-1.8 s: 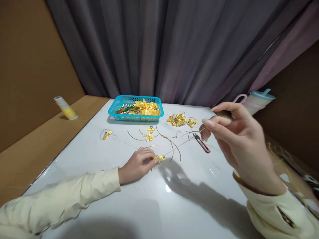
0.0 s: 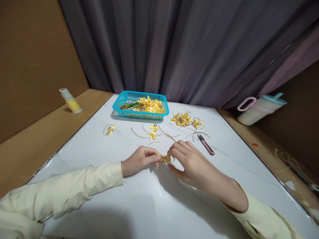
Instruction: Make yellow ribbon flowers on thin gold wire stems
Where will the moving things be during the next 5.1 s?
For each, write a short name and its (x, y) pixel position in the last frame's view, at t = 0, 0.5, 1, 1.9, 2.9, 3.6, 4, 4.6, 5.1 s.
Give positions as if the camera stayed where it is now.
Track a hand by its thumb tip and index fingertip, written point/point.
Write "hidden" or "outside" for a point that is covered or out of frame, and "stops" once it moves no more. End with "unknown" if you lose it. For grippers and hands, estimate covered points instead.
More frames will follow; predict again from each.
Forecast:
yellow ribbon bow with bell and gold cord: (165, 159) (164, 159) (164, 160) (164, 158) (164, 158) (164, 158) (164, 158) (163, 156) (167, 150)
left hand: (163, 157)/(159, 165) (162, 157)/(159, 165) (163, 157)/(158, 165) (162, 157)/(158, 165) (161, 156)/(159, 163) (161, 156)/(158, 164) (162, 156)/(158, 164) (161, 157)/(158, 166) (162, 154)/(164, 159)
right hand: (171, 162)/(170, 161) (173, 159)/(169, 162) (171, 160)/(166, 163) (169, 162)/(165, 161) (169, 160)/(163, 160) (170, 159)/(166, 158) (169, 162)/(166, 163) (172, 161)/(170, 164) (182, 164)/(174, 165)

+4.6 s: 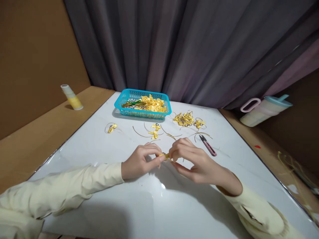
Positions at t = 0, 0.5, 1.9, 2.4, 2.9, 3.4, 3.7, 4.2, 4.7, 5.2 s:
yellow ribbon bow with bell and gold cord: (165, 156) (171, 151) (174, 160) (173, 158) (173, 151) (171, 149) stops
needle with thin yellow thread: hidden (176, 162) hidden hidden (186, 154) hidden hidden hidden hidden hidden
left hand: (164, 157)/(160, 166) (166, 155)/(167, 160) (171, 160)/(167, 170) (170, 159)/(168, 169) (168, 154)/(167, 161) (167, 156)/(168, 157) (166, 157)/(168, 158) (166, 153)/(166, 157) stops
right hand: (176, 162)/(173, 165) (186, 166)/(179, 166) (186, 163)/(181, 162) (182, 165)/(180, 171) (192, 159)/(189, 162) (174, 153)/(166, 154) (175, 153)/(168, 156) (175, 152)/(173, 156) (171, 151)/(166, 152) (174, 155)/(169, 156)

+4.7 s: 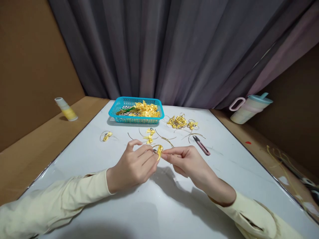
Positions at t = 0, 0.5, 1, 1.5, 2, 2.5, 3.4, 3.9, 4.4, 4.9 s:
yellow ribbon bow with bell and gold cord: (159, 151) (161, 153) (159, 151) (159, 151) (160, 150) (159, 150) (158, 149) (162, 154) (167, 164) (163, 161)
needle with thin yellow thread: hidden hidden hidden hidden hidden hidden hidden hidden (166, 157) (179, 148)
left hand: (157, 158)/(157, 160) (157, 158)/(156, 161) (157, 156)/(155, 162) (156, 156)/(155, 160) (156, 155)/(155, 160) (156, 154)/(155, 159) (156, 153)/(154, 160) (160, 154)/(156, 163) (163, 162)/(157, 175) (161, 159)/(155, 170)
right hand: (161, 154)/(157, 156) (165, 158)/(161, 159) (168, 160)/(162, 158) (161, 152)/(160, 156) (167, 158)/(165, 159) (162, 154)/(163, 154) (164, 159)/(169, 156) (175, 143)/(174, 137) (166, 155)/(167, 165) (192, 143)/(181, 146)

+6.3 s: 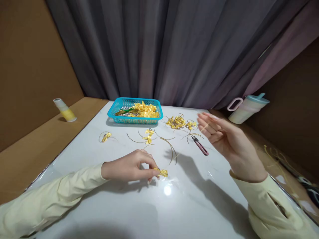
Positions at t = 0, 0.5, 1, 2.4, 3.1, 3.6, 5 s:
yellow ribbon bow with bell and gold cord: (162, 173) (172, 152) (180, 155) (174, 154) (171, 150) (172, 159) (174, 166)
left hand: (160, 173)/(155, 182) (170, 153)/(166, 165) (176, 159)/(175, 169) (173, 159)/(172, 163) (169, 155)/(167, 160) (171, 162)/(169, 169) (172, 170)/(172, 173)
right hand: (208, 119)/(204, 115) (183, 161)/(181, 167) (179, 166)/(176, 176) (176, 163)/(173, 159) (182, 161)/(183, 163) (181, 158)/(180, 167) (181, 156)/(179, 165)

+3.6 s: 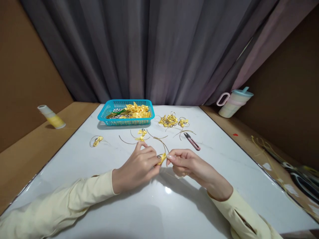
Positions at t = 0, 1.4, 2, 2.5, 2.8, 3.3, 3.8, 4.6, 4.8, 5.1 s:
yellow ribbon bow with bell and gold cord: (161, 158) (164, 164) (160, 148) (158, 145) (159, 147) (160, 148) (164, 149) (160, 148) stops
needle with thin yellow thread: (167, 158) (168, 157) (169, 166) (174, 168) (161, 165) (160, 158) (161, 158) hidden hidden hidden
left hand: (161, 161)/(159, 168) (162, 168)/(162, 171) (161, 152)/(158, 160) (159, 148)/(156, 157) (159, 150)/(158, 157) (161, 152)/(160, 159) (164, 151)/(161, 160) (161, 151)/(160, 156) stops
right hand: (169, 155)/(169, 165) (169, 154)/(168, 163) (169, 159)/(171, 168) (172, 153)/(169, 152) (161, 165)/(159, 162) (161, 158)/(161, 170) (161, 159)/(163, 172) (159, 161)/(163, 173) (161, 163)/(165, 173) (162, 162)/(163, 171)

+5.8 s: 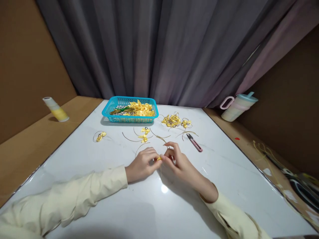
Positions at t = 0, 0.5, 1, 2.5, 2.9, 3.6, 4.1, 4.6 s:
yellow ribbon bow with bell and gold cord: (158, 158) (162, 161) (163, 164) (160, 165) (160, 164) (166, 159) (164, 164) (161, 171)
needle with thin yellow thread: hidden (168, 153) (197, 134) (200, 167) (203, 157) (185, 143) (191, 136) (177, 130)
left hand: (161, 159)/(159, 166) (164, 162)/(161, 167) (165, 165)/(161, 171) (160, 167)/(154, 173) (161, 166)/(157, 172) (164, 154)/(160, 164) (165, 157)/(163, 156) (165, 162)/(163, 169)
right hand: (164, 155)/(164, 147) (171, 150)/(174, 143) (204, 128)/(219, 125) (222, 150)/(238, 146) (221, 138)/(236, 137) (196, 116)/(202, 113) (201, 111)/(206, 110) (182, 109)/(185, 109)

